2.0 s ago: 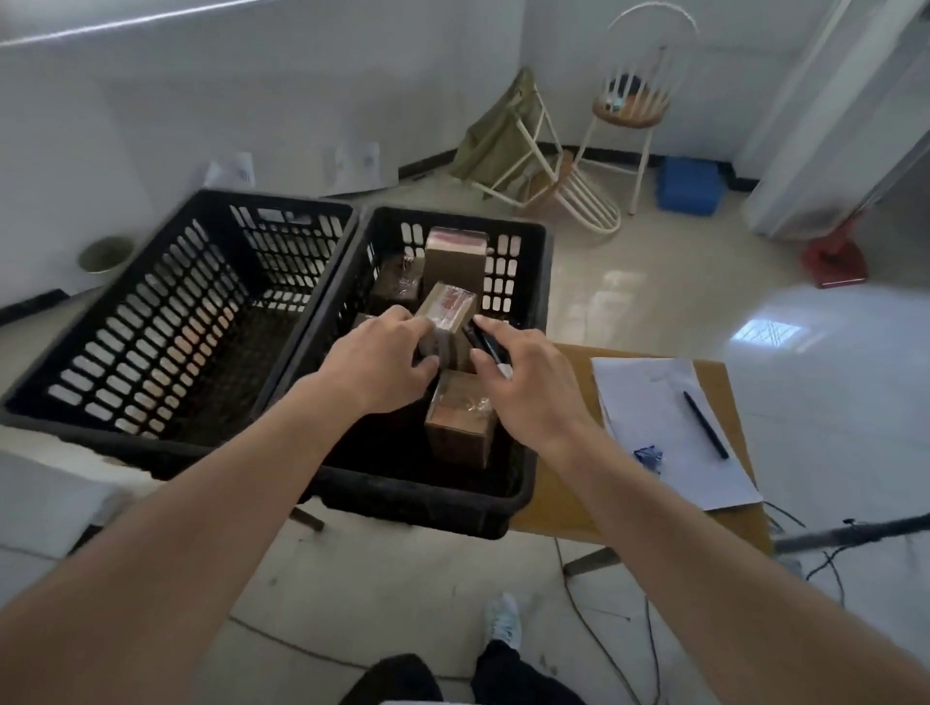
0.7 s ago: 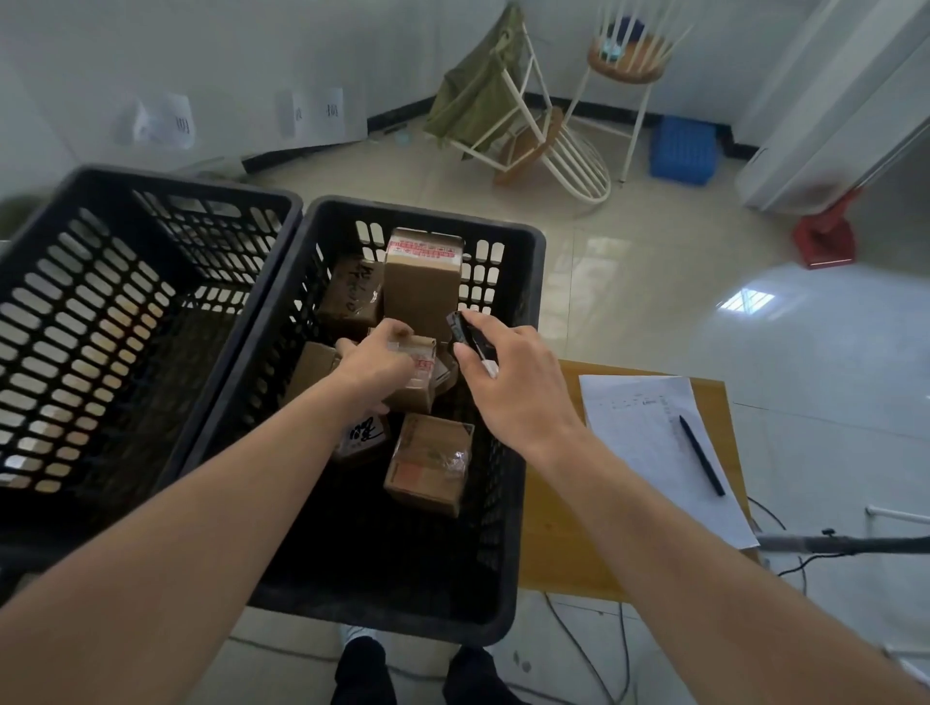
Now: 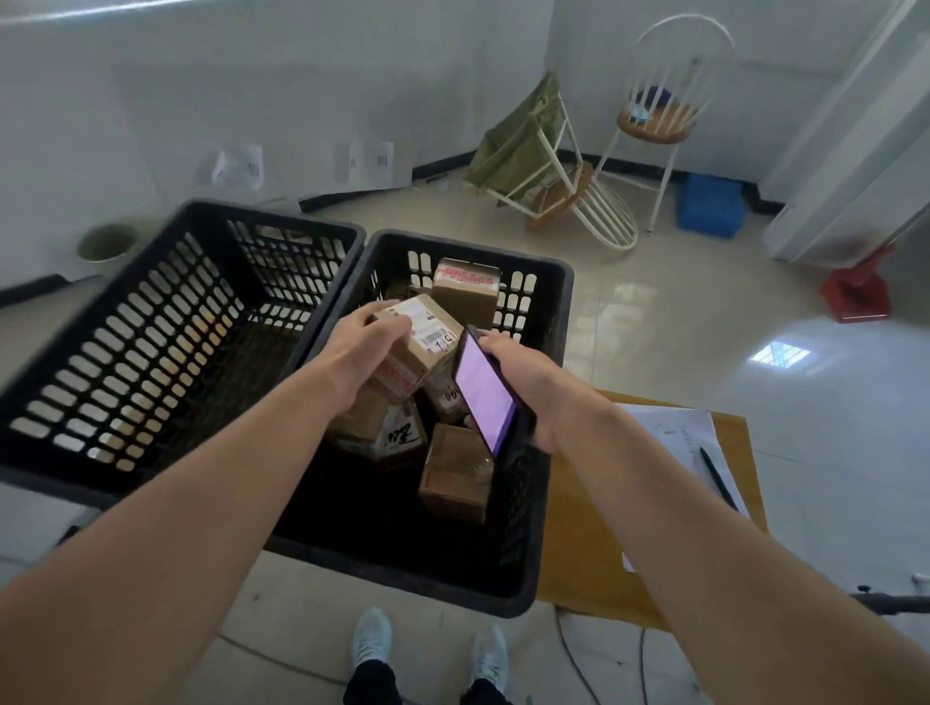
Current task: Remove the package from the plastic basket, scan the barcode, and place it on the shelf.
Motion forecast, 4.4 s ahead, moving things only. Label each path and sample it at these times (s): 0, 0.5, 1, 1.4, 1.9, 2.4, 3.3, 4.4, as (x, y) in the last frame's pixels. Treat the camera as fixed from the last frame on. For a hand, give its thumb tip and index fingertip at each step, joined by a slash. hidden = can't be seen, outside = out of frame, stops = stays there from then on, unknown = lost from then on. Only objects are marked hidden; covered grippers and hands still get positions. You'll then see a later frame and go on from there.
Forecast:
small cardboard box with handwritten numbered label: (416, 343) (375, 319) (344, 304) (325, 301) (322, 295) (317, 279) (313, 281) (309, 300)
black handheld barcode scanner phone: (485, 392) (444, 392) (391, 379) (373, 392) (362, 393) (338, 377) (342, 375) (377, 337)
left hand: (410, 334)/(408, 306) (365, 321)/(358, 276) (342, 338)/(331, 273) (310, 336)/(312, 272) (303, 321)/(308, 263) (295, 307)/(307, 246) (288, 302)/(301, 246) (293, 363)/(265, 253)
right hand: (484, 343)/(460, 364) (429, 345)/(418, 333) (379, 380)/(371, 352) (372, 402)/(358, 369) (360, 403)/(348, 374) (333, 384)/(325, 352) (336, 384)/(337, 351) (378, 350)/(375, 310)

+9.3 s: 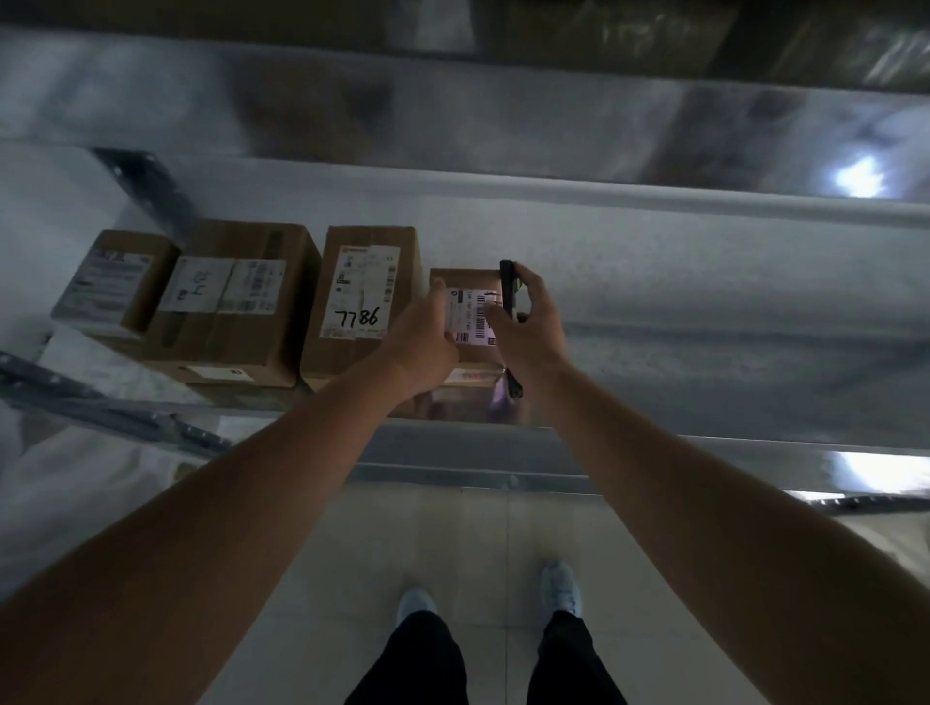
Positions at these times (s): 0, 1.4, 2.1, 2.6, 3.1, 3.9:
small cardboard box with handwritten numbered label: (468, 323) outside hidden hidden hidden hidden
black handheld barcode scanner phone: (509, 295) outside hidden hidden hidden hidden
left hand: (447, 341)/(432, 275) outside unknown
right hand: (491, 304)/(511, 266) outside unknown

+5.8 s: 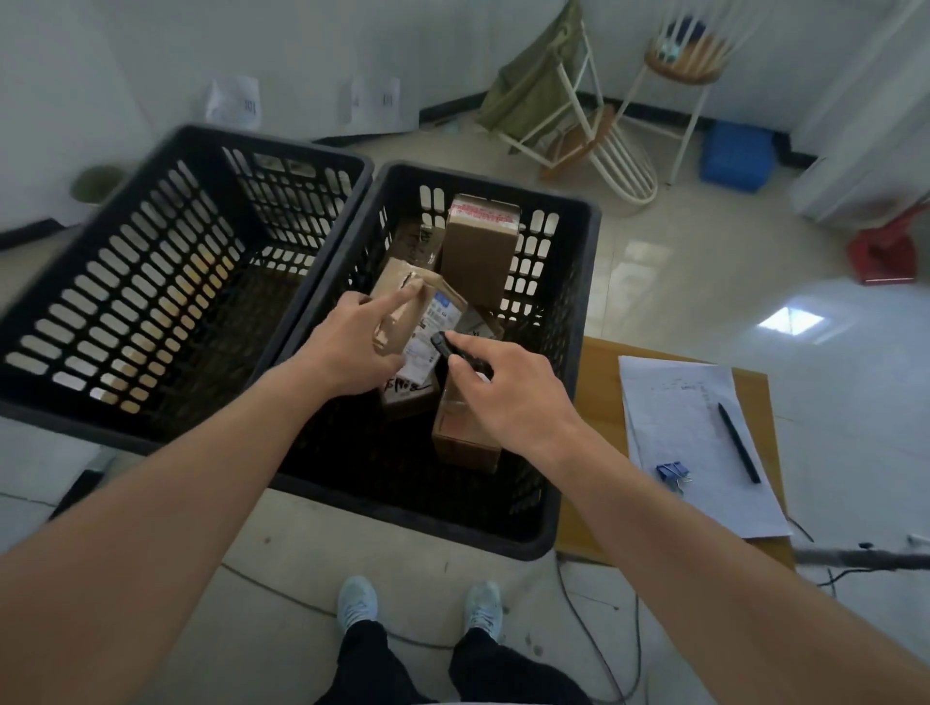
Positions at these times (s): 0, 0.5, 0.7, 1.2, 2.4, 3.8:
small cardboard box with blue-and-white label: (417, 323) (381, 245) (376, 229) (323, 195) outside hidden
black handheld barcode scanner phone: (458, 355) (426, 328) (418, 327) (401, 221) outside hidden
left hand: (404, 358)/(413, 277) (356, 300)/(357, 189) (344, 289)/(352, 173) (297, 263)/(248, 87) outside unknown
right hand: (452, 351)/(448, 323) (424, 330)/(412, 295) (418, 327)/(402, 291) (391, 226)/(398, 177) outside unknown

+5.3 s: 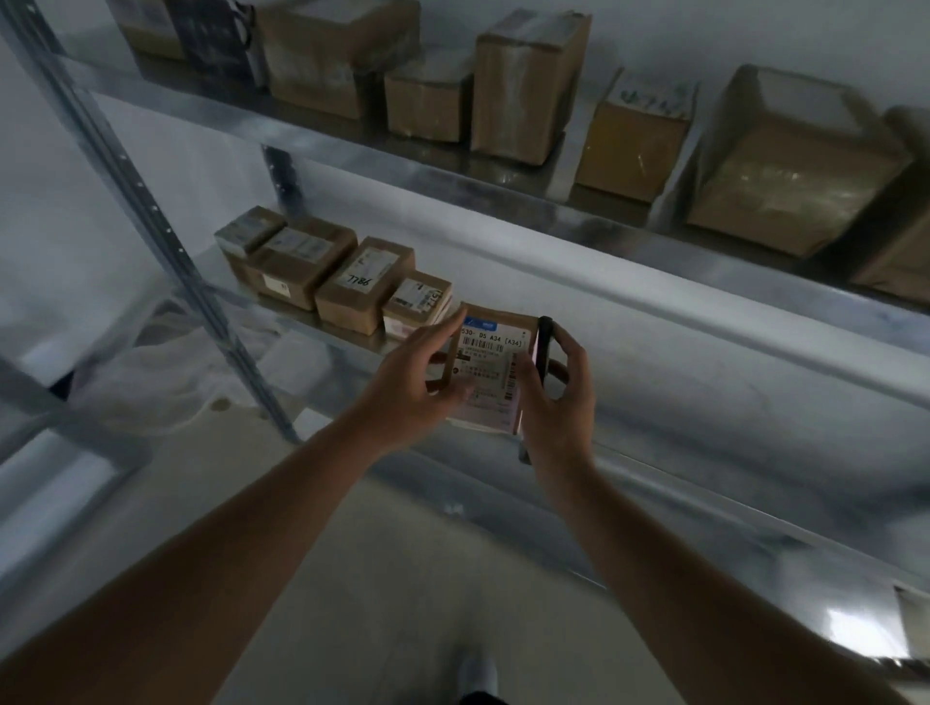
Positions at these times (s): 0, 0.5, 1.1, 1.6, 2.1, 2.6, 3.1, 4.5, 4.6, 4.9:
small cardboard box with blue-and-white label: (488, 369) (481, 347) (483, 339) (477, 337) (473, 328) (475, 307) (475, 307) hidden hidden hidden
black handheld barcode scanner phone: (541, 353) (516, 325) (505, 319) (501, 316) (509, 306) (501, 363) outside hidden hidden hidden
left hand: (471, 380)/(457, 304) (462, 340)/(459, 291) (456, 332)/(468, 295) (456, 330)/(472, 299) (456, 316)/(466, 286) (444, 356)/(459, 315) (670, 683)/(723, 555) unknown
right hand: (531, 355)/(558, 325) (507, 323)/(529, 307) (494, 320)/(518, 304) (488, 317)/(510, 302) (509, 305)/(515, 296) (487, 372)/(514, 340) outside/(884, 700) unknown

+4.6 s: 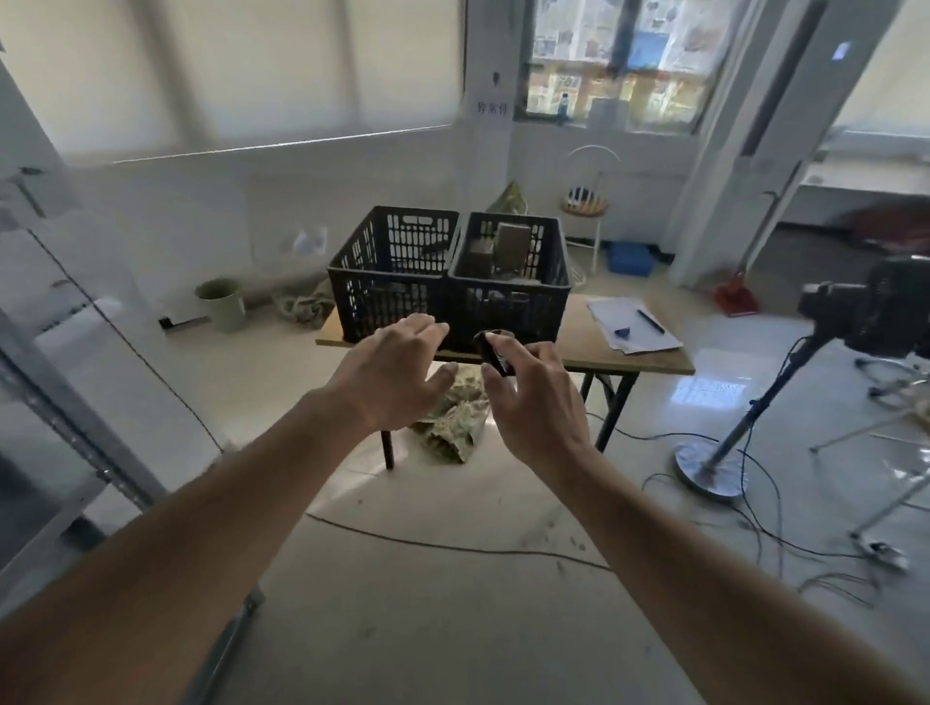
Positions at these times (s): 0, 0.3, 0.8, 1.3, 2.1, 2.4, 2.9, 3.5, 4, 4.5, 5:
taped cardboard box with red stripe: hidden (528, 279) (528, 279) (528, 279) (527, 298) (525, 292) (509, 241) (513, 217) (505, 206) (500, 190) (492, 188)
black handheld barcode scanner phone: (491, 353) (539, 299) (566, 260) (544, 244) (546, 234) (547, 232) (541, 229) (536, 219) (529, 220) (526, 219) (525, 202)
left hand: (456, 362)/(443, 317) (509, 304)/(497, 276) (537, 256)/(526, 243) (520, 257)/(518, 247) (528, 300)/(531, 277) (520, 296)/(525, 271) (504, 259)/(507, 221) (506, 237)/(519, 194) (493, 187)/(494, 189) (487, 189)/(485, 177) (486, 194)/(466, 170)
right hand: (484, 362)/(493, 327) (536, 303)/(538, 282) (563, 260)/(565, 249) (541, 243)/(545, 234) (543, 233)/(547, 226) (544, 231)/(547, 224) (539, 226)/(542, 221) (535, 216)/(533, 206) (531, 217)/(528, 206) (526, 215)/(523, 199) (523, 199)/(524, 191)

